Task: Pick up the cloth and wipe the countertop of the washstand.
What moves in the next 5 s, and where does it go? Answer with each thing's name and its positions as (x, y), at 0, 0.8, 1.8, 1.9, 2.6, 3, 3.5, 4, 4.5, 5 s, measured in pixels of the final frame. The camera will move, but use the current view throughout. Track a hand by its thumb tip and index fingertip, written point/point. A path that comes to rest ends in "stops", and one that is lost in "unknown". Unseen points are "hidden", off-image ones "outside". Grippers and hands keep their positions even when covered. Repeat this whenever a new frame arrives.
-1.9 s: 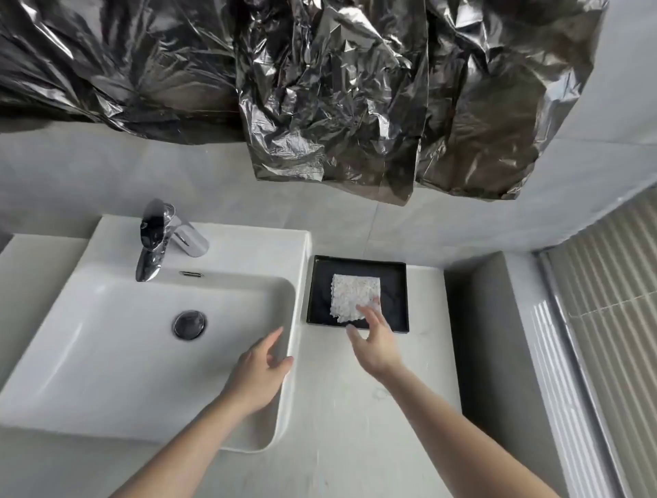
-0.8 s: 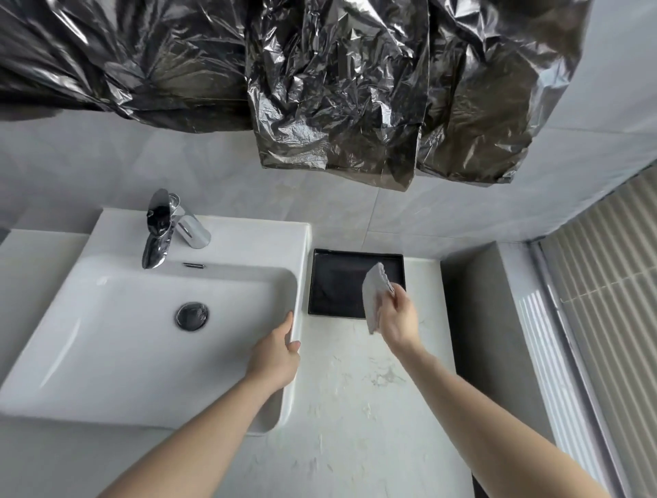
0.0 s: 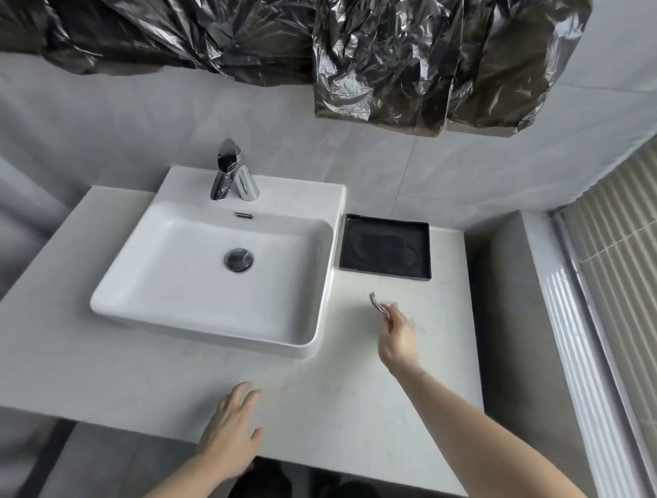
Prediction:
small white cloth: (381, 307) (388, 314) (411, 296) (381, 284) (454, 308) (340, 294) (463, 320) (342, 316) (447, 336) (350, 338)
left hand: (261, 423)/(263, 385) (270, 425)/(232, 363) (270, 426)/(231, 357) stops
right hand: (389, 322)/(377, 315) (377, 326)/(392, 303) (423, 305)/(409, 291) (389, 299)/(372, 288) (463, 328)/(453, 301) (351, 320)/(332, 293) (475, 347)/(461, 318) (346, 344)/(333, 311) (456, 364)/(449, 328) (334, 353)/(342, 326)

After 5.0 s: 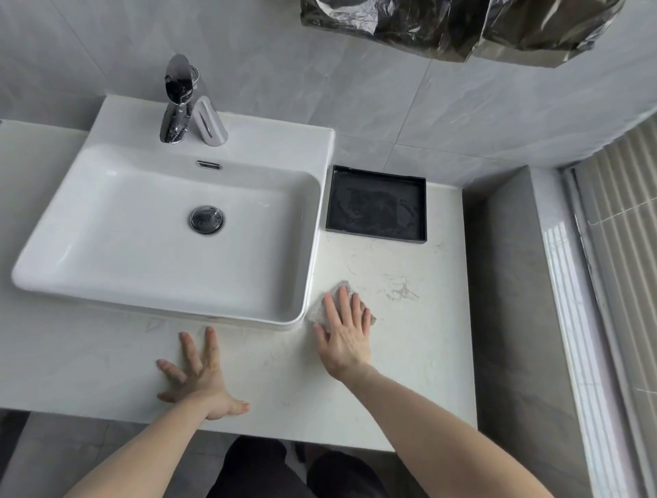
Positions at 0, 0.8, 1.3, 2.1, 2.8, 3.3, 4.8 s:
small white cloth: (340, 308) (353, 320) (402, 341) (359, 353) (351, 383) (426, 408) (330, 393)
right hand: (322, 324)/(331, 294) (338, 332)/(341, 308) (387, 344)/(401, 319) (349, 366)/(351, 335) (328, 394)/(329, 365) (402, 418)/(417, 387) (314, 410)/(323, 377)

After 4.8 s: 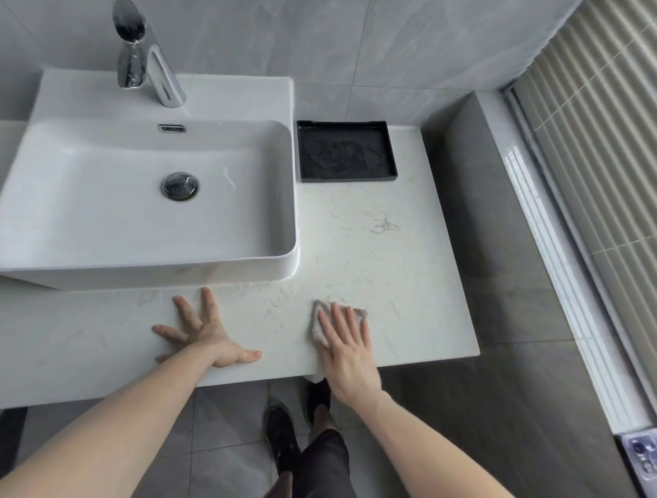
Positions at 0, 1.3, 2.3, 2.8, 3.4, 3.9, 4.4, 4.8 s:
small white cloth: (337, 321) (313, 327) (318, 289) (284, 316) (330, 301) (261, 294) (302, 307) (338, 290)
left hand: (270, 354)/(203, 289) (267, 356)/(204, 289) (267, 348)/(200, 284) (263, 351)/(200, 286) (156, 364)/(144, 316) (137, 376)/(118, 314) stops
right hand: (324, 341)/(327, 308) (316, 337)/(302, 314) (314, 312)/(306, 281) (271, 327)/(287, 291) (334, 307)/(334, 296) (246, 305)/(275, 284) (311, 320)/(321, 288) (335, 306)/(357, 288)

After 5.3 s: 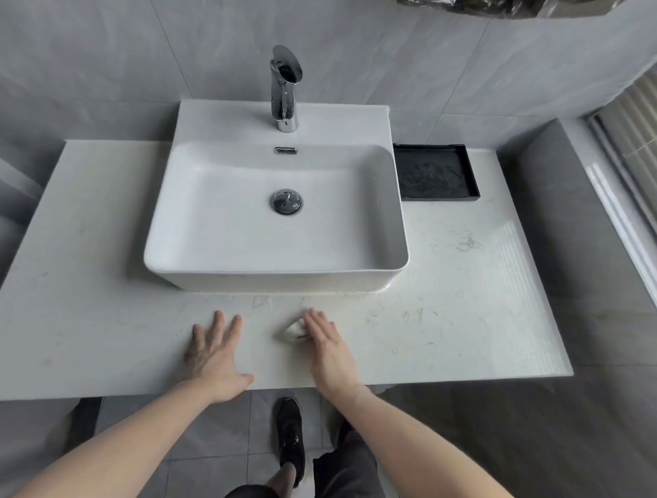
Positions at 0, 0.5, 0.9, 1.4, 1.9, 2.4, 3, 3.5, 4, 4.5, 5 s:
small white cloth: (301, 330) (385, 304) (277, 371) (412, 332) (322, 359) (392, 329) (394, 309) (275, 334) (360, 318) (210, 317) (332, 313)
left hand: (254, 375)/(237, 316) (245, 383)/(236, 317) (223, 386)/(235, 320) (223, 384)/(236, 318) (223, 383)/(236, 319) (216, 383)/(235, 316) (185, 361)/(194, 320) (153, 331)/(147, 300) stops
right hand: (328, 354)/(311, 312) (391, 330)/(392, 304) (305, 389)/(285, 347) (411, 347)/(422, 326) (352, 382)/(323, 349) (402, 353)/(398, 323) (407, 328)/(403, 304) (278, 365)/(276, 319) (367, 335)/(371, 312) (232, 332)/(219, 299) (344, 333)/(337, 302)

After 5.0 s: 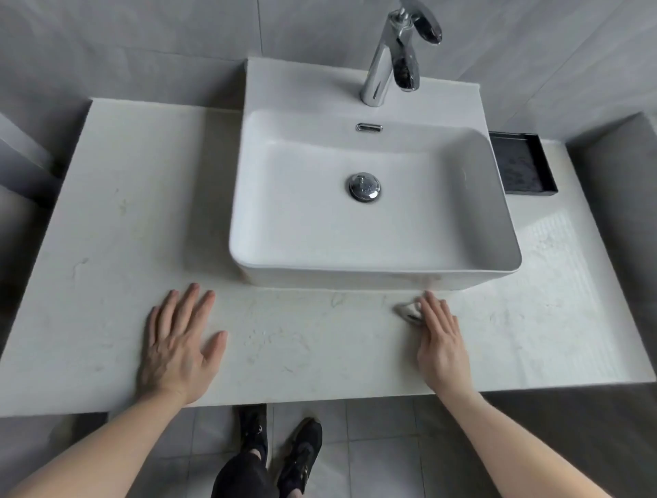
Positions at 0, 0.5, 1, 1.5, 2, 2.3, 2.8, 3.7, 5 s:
small white cloth: (415, 313) (292, 318) (456, 309) (360, 327) (513, 277) (475, 308) (432, 316) (431, 324) (494, 327)
right hand: (430, 336)/(422, 301) (303, 330)/(290, 300) (466, 323)/(466, 301) (377, 334)/(364, 312) (520, 288)/(514, 275) (462, 313)/(476, 290) (451, 336)/(442, 310) (449, 343)/(439, 313) (504, 346)/(506, 319)

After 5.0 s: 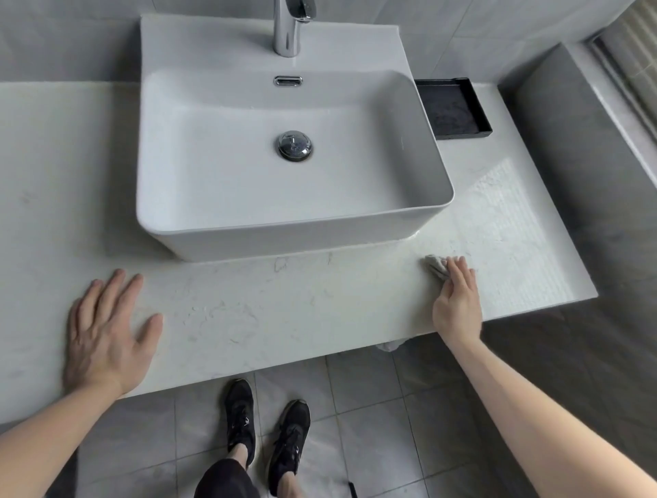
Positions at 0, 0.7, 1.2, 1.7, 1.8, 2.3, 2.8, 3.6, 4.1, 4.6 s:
small white cloth: (441, 268) (281, 314) (347, 254) (251, 279) (303, 262) (296, 263) (328, 261) (194, 328) (310, 272) (178, 333)
left hand: (152, 314)/(133, 278) (153, 315)/(133, 279) (152, 316)/(134, 280) (153, 317)/(134, 279) (153, 316)/(134, 280) (152, 316)/(133, 280) (151, 317)/(134, 280) (145, 318)/(135, 280) (143, 318)/(134, 280) (133, 325)/(141, 288)
right hand: (452, 284)/(452, 259) (313, 348)/(291, 297) (341, 279)/(358, 250) (278, 309)/(261, 267) (326, 297)/(313, 255) (299, 292)/(300, 254) (345, 286)/(334, 254) (227, 348)/(205, 309) (309, 298)/(314, 264) (204, 355)/(186, 323)

